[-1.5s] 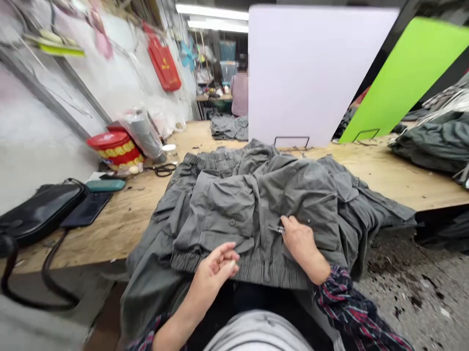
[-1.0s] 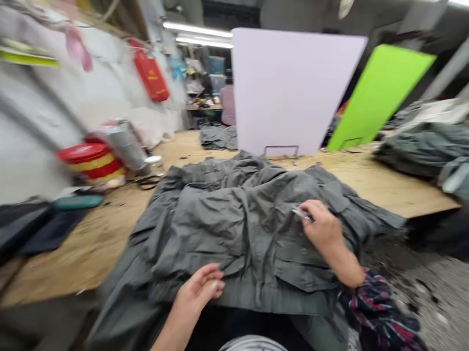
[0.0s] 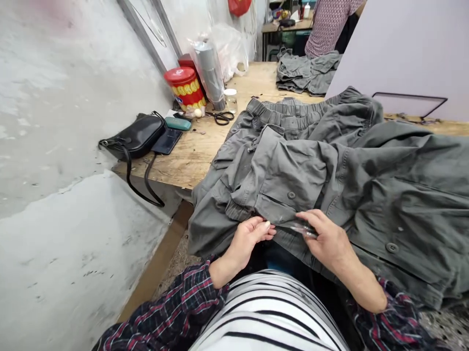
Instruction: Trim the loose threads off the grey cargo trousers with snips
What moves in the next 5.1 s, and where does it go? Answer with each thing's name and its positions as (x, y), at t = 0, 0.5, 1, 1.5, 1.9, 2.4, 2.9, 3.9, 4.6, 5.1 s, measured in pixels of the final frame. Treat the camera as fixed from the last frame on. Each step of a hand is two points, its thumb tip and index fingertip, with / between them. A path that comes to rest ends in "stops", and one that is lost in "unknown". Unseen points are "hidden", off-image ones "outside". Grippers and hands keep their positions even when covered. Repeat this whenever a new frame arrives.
metal thread snips: (304, 231) (295, 251) (285, 208) (301, 185) (282, 206) (283, 216) (286, 217) (301, 257) (314, 231) (305, 249)
grey cargo trousers: (348, 195) (351, 193) (352, 190) (347, 189) (348, 191) (347, 193) (347, 194) (359, 211) (365, 211) (368, 213)
left hand: (271, 222)/(273, 224) (268, 211)/(276, 212) (272, 222)/(273, 211) (274, 225)/(276, 211) (277, 225)/(279, 213) (276, 227)/(279, 216) (278, 229)/(281, 226) (288, 245)/(291, 235) (289, 248)/(291, 228) (294, 252)/(297, 228)
right hand: (308, 231)/(297, 216) (307, 241)/(290, 238) (286, 211)/(291, 208) (296, 199)/(297, 197) (286, 211)/(290, 215) (288, 217)/(293, 219) (285, 218)/(284, 207) (297, 248)/(286, 245) (311, 231)/(310, 239) (309, 253)/(315, 267)

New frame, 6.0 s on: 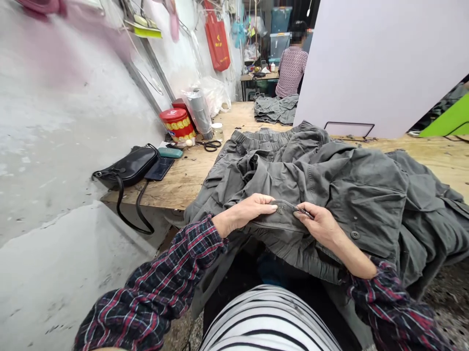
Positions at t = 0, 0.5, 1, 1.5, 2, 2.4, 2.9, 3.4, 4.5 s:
metal thread snips: (304, 213) (281, 215) (297, 219) (290, 218) (288, 217) (307, 203) (306, 223) (308, 222) (297, 215)
left hand: (281, 208)/(280, 215) (278, 203)/(269, 209) (275, 202)/(270, 205) (276, 203)/(271, 208) (281, 203)/(285, 199) (281, 208)/(282, 188) (294, 212)/(286, 193) (295, 213)/(287, 194) (270, 223)/(285, 204)
right hand: (299, 213)/(298, 215) (286, 209)/(284, 213) (296, 221)/(300, 222) (292, 220)/(297, 223) (283, 217)/(285, 209) (293, 204)/(294, 211) (308, 230)/(311, 238) (307, 227)/(314, 234) (288, 218)/(293, 220)

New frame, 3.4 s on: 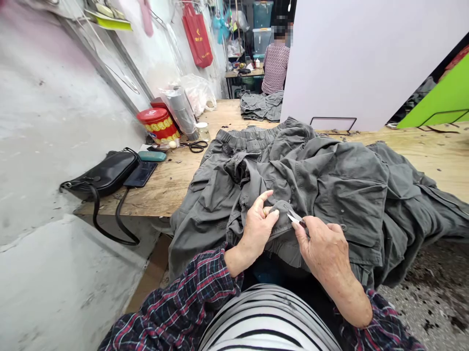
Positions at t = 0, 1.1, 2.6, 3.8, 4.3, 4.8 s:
metal thread snips: (296, 218) (285, 213) (279, 243) (277, 240) (277, 239) (272, 243)
grey cargo trousers: (317, 193) (310, 196) (314, 198) (311, 200) stops
left hand: (282, 212)/(274, 192) (257, 224)/(271, 203) (260, 252)/(261, 235) (253, 242)/(253, 223) (246, 226)/(250, 214) (241, 223)/(249, 215)
right hand: (295, 224)/(302, 230) (276, 217)/(281, 218) (269, 253)/(276, 263) (281, 245)/(286, 246) (279, 246)/(283, 245) (275, 249)/(281, 251)

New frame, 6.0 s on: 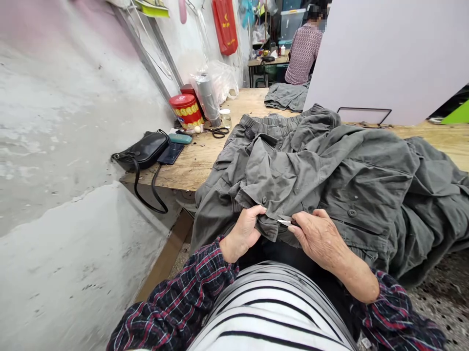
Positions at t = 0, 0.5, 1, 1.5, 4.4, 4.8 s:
metal thread snips: (286, 221) (289, 222) (287, 222) (283, 203) (281, 180) (315, 157)
grey cargo trousers: (330, 183) (330, 183) (332, 183) (325, 179) (333, 181) (337, 176)
left hand: (268, 210)/(267, 204) (267, 209)/(267, 205) (270, 211)/(270, 207) (257, 216)/(262, 212) (290, 192)/(292, 191) (286, 146)/(282, 144)
right hand: (290, 225)/(294, 228) (293, 226)/(296, 227) (294, 225)/(293, 227) (288, 205)/(284, 205) (292, 184)/(282, 184) (313, 157)/(310, 155)

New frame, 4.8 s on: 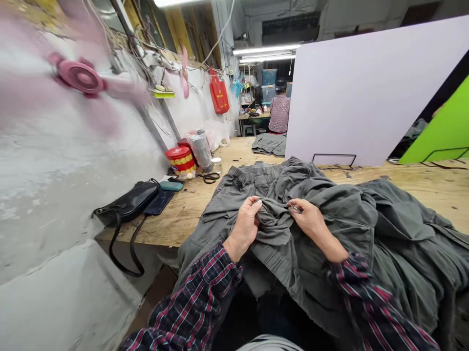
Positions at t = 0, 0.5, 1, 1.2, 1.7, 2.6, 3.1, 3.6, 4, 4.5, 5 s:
metal thread snips: (295, 208) (292, 213) (289, 203) (301, 198) (302, 201) (323, 206) (326, 203) (305, 230) (304, 228) (306, 218) (319, 224)
grey cargo trousers: (315, 229) (314, 208) (313, 205) (315, 205) (315, 208) (315, 209) (318, 217) stops
left hand: (265, 203)/(261, 199) (261, 184)/(264, 189) (275, 212)/(258, 187) (267, 213)/(255, 191) (276, 219)/(278, 204) (286, 217)/(287, 214) (300, 227)/(304, 224) (299, 224)/(301, 221) (299, 227)/(301, 221) (294, 222)/(293, 212) (300, 228)/(303, 221)
right hand: (292, 208)/(289, 205) (293, 212)/(292, 208) (281, 202)/(279, 207) (290, 199)/(292, 207) (291, 203)/(297, 213) (303, 208)/(303, 214) (307, 203)/(308, 210) (309, 232)/(318, 249) (304, 228)/(312, 245) (307, 215)/(305, 222) (304, 221)/(305, 230)

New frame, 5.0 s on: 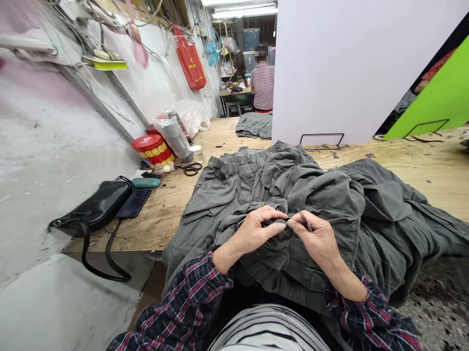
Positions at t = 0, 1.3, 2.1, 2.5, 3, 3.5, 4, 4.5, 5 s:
metal thread snips: (305, 221) (292, 222) (320, 213) (298, 234) (309, 231) (286, 230) (309, 252) (291, 245) (306, 221)
left hand: (285, 228)/(289, 219) (289, 221)/(291, 224) (280, 211)/(276, 215) (280, 211)/(276, 215) (271, 205)/(266, 206) (267, 201)/(262, 202) (252, 246)/(253, 237) (276, 233)/(275, 238) (268, 230)/(270, 231)
right hand: (289, 221)/(291, 229) (295, 220)/(297, 236) (302, 215)/(303, 227) (287, 234)/(289, 242) (292, 235)/(295, 246) (275, 239)/(283, 218) (302, 250)/(298, 247) (288, 249)/(293, 235) (287, 227)/(288, 222)

